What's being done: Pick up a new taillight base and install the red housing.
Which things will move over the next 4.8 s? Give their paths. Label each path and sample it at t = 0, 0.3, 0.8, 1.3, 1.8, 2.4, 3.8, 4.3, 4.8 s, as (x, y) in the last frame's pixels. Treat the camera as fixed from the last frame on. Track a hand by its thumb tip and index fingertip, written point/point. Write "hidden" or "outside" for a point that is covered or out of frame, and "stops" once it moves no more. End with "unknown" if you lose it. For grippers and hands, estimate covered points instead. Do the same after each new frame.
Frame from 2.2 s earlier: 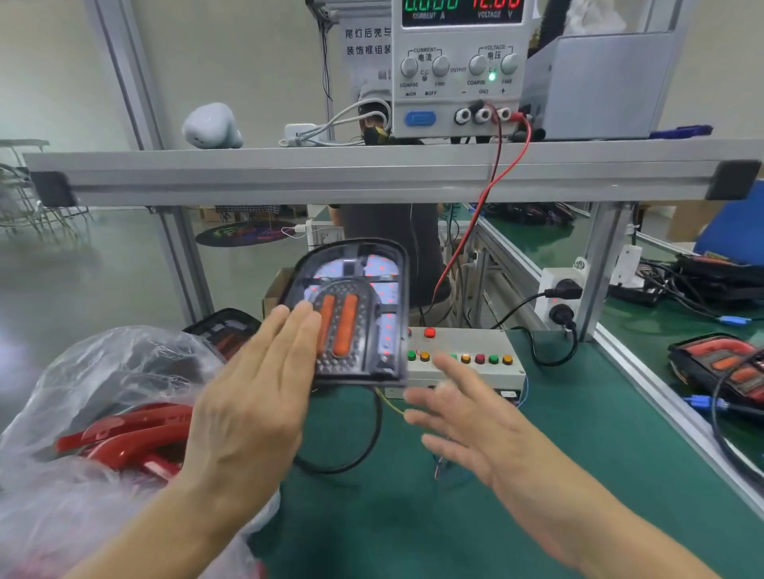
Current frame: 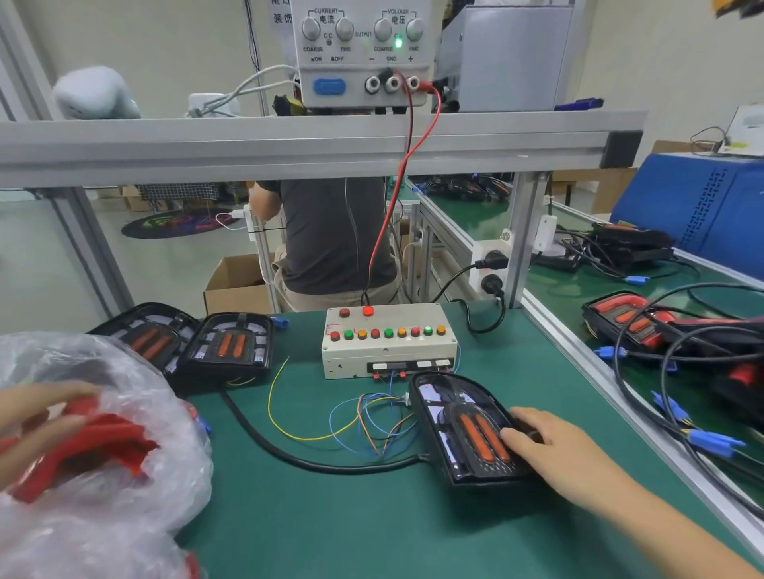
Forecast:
curved red housing piece: hidden (310, 338) (488, 350) (522, 364) (491, 390) (491, 390) (495, 401) (491, 407) (483, 404)
right hand: (499, 427)/(494, 421) (452, 395)/(445, 396) (487, 388)/(470, 413) (538, 393)/(531, 400) (517, 416)/(505, 372) (491, 423)/(484, 376) (501, 436)/(487, 429) (495, 430)/(484, 443) (494, 428)/(486, 436)

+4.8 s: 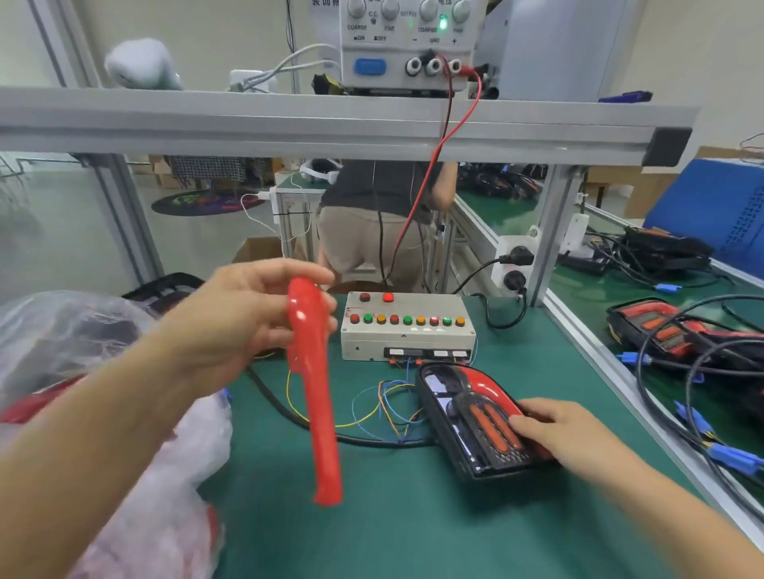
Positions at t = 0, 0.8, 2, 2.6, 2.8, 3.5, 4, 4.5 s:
black taillight base with cable: (483, 421) (483, 422) (483, 395) (496, 391) (498, 396) (497, 391) (497, 387) (509, 374)
curved red housing piece: (498, 396) (487, 385) (512, 370) (523, 356) (525, 362) (525, 358) (526, 355) (539, 347)
curved red housing piece: (315, 382) (502, 360) (451, 390) (451, 383) (454, 389) (452, 385) (451, 379) (463, 363)
left hand: (315, 322)/(330, 290) (429, 325)/(424, 328) (450, 353)/(445, 342) (448, 345)/(445, 330) (446, 348)/(445, 334) (445, 345)/(444, 334) (428, 332)/(440, 326) (512, 426)/(478, 360)
right hand: (507, 421)/(498, 427) (504, 388)/(493, 372) (464, 449)/(467, 411) (486, 465)/(485, 424) (484, 476)/(477, 429) (484, 465)/(485, 415) (486, 474)/(480, 423) (491, 450)/(485, 407)

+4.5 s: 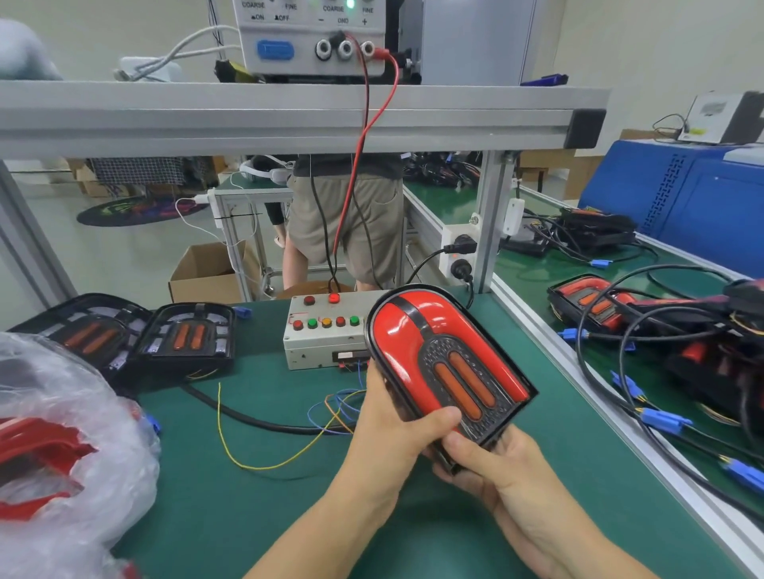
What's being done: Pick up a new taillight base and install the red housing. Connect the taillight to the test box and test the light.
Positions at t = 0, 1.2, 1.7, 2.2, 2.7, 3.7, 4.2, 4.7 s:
black taillight base with cable: (450, 370) (446, 389) (460, 393) (464, 417) (468, 427) hidden hidden hidden
curved red housing piece: (477, 339) (471, 354) (488, 362) (502, 393) (503, 403) hidden hidden hidden
curved red housing piece: (407, 363) (402, 389) (415, 392) (411, 405) (411, 415) hidden hidden hidden
left hand: (459, 422)/(423, 357) (400, 336)/(402, 332) (417, 352)/(413, 341) (438, 330)/(443, 330) (444, 334)/(446, 331) unknown
right hand: (439, 451)/(434, 405) (433, 477)/(444, 417) (438, 480)/(446, 426) (497, 395)/(461, 385) (489, 388)/(458, 401) unknown

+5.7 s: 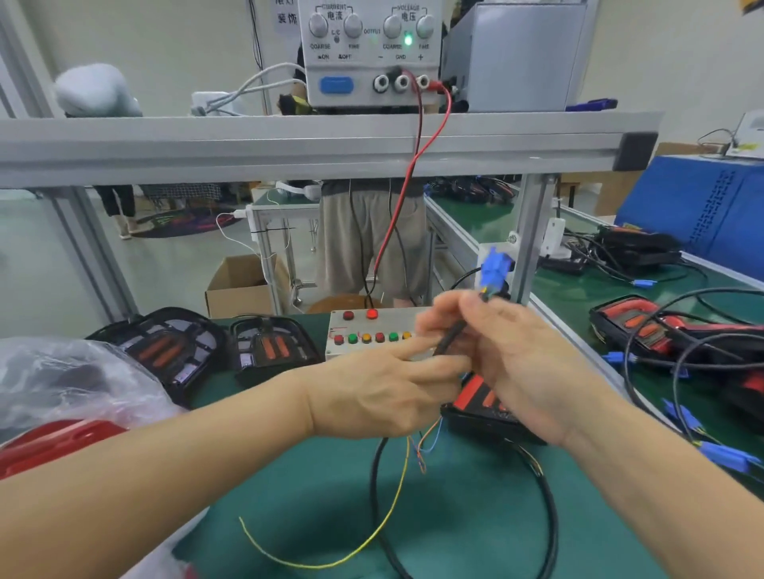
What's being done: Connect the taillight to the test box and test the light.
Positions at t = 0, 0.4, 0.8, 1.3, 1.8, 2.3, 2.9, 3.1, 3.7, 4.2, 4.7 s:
black taillight base with cable: (483, 406) (483, 406) (483, 406) (483, 406) (483, 406) (483, 406) (483, 406) (510, 395) (562, 380) (551, 399) (546, 398)
curved red housing piece: hidden (553, 393) (553, 393) (553, 393) (553, 393) (553, 393) (553, 393) (547, 383) (599, 370) (590, 388) (584, 385)
curved red housing piece: (470, 390) (470, 390) (470, 390) (470, 390) (470, 390) (470, 390) (470, 390) (485, 376) (530, 359) (521, 380) (512, 379)
colored test wires with white connector: (418, 444) (418, 444) (422, 435) (403, 399) (391, 399) (370, 403) (361, 419) (373, 439) (427, 446) (408, 477) (408, 477)
left hand: (428, 386)/(418, 397) (356, 428)/(401, 434) (420, 399)/(404, 396) (408, 363)/(417, 333) (424, 344)/(426, 337) (402, 352)/(412, 350) (378, 384)/(389, 366) (399, 429)/(408, 419) (466, 485)/(475, 463) (341, 347)/(348, 336) (323, 349)/(347, 336)
right hand: (465, 295)/(432, 309) (638, 299)/(550, 307) (620, 352)/(558, 337) (555, 353)/(526, 336) (455, 340)/(478, 382) (432, 339)/(437, 376) (529, 345)/(564, 329) (524, 389)/(523, 404) (571, 377)/(553, 378) (564, 392)/(554, 401) (569, 393)/(556, 396)

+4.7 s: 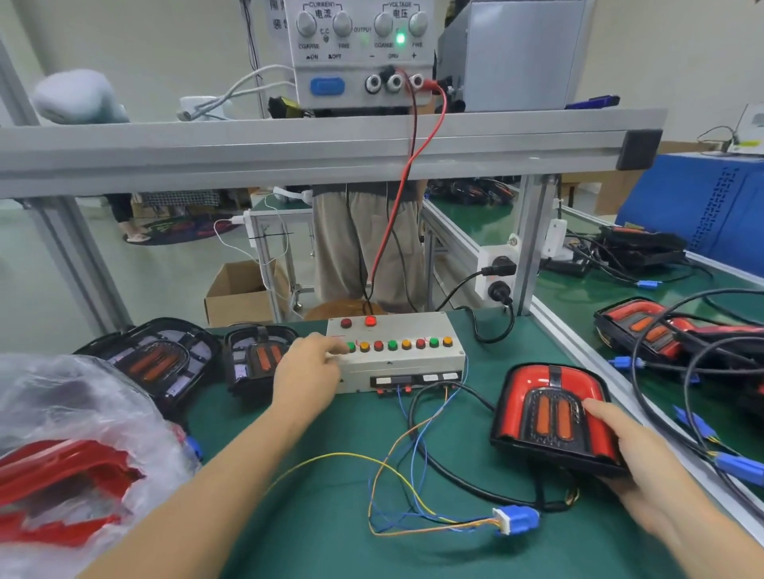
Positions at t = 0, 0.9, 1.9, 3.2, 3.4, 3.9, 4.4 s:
left hand: (319, 359)/(345, 344) (315, 373)/(333, 335) (380, 377)/(379, 328) (428, 392)/(430, 335) (424, 394)/(431, 336) (427, 391)/(432, 336) (429, 383)/(434, 332)
right hand: (575, 402)/(562, 405) (598, 389)/(550, 405) (597, 399)/(546, 406) (603, 394)/(555, 389) (610, 397)/(557, 388) stops

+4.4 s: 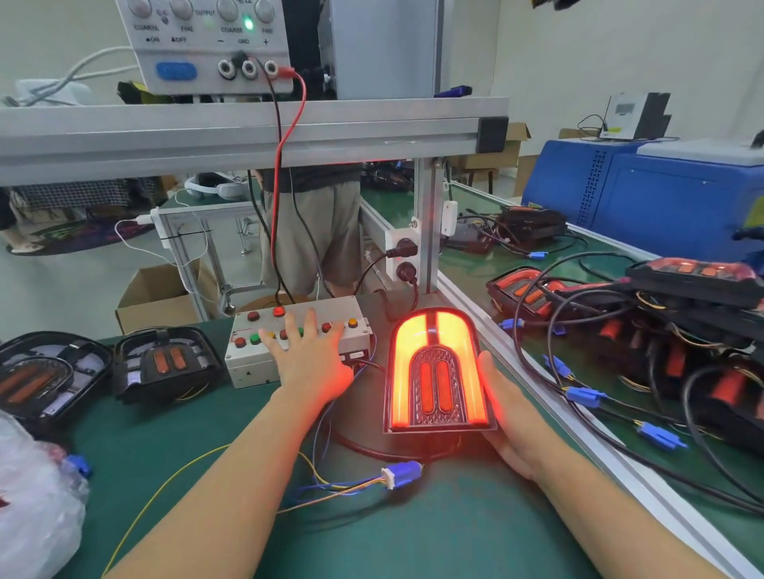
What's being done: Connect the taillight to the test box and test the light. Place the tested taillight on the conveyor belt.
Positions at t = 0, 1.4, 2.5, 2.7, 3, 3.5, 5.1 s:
black taillight base with cable: (436, 372) (431, 379) (439, 377) (443, 375) (445, 378) (558, 228) hidden
curved red housing piece: (467, 359) (458, 358) (472, 369) (473, 368) (481, 366) (626, 209) hidden
curved red housing piece: (402, 361) (401, 368) (416, 358) (420, 356) (419, 358) (516, 201) hidden
colored test wires with white connector: (331, 475) (333, 427) (328, 440) (347, 432) (347, 432) (347, 432) hidden
left hand: (337, 364)/(340, 315) (391, 467)/(391, 448) (368, 431)/(364, 431) (406, 367)/(392, 355) (412, 385)/(428, 393) (387, 365)/(385, 323) unknown
right hand: (479, 354)/(443, 357) (451, 363)/(453, 342) (435, 359)/(444, 375) (452, 369)/(474, 370) (443, 372)/(452, 380) (580, 244)/(577, 230) unknown

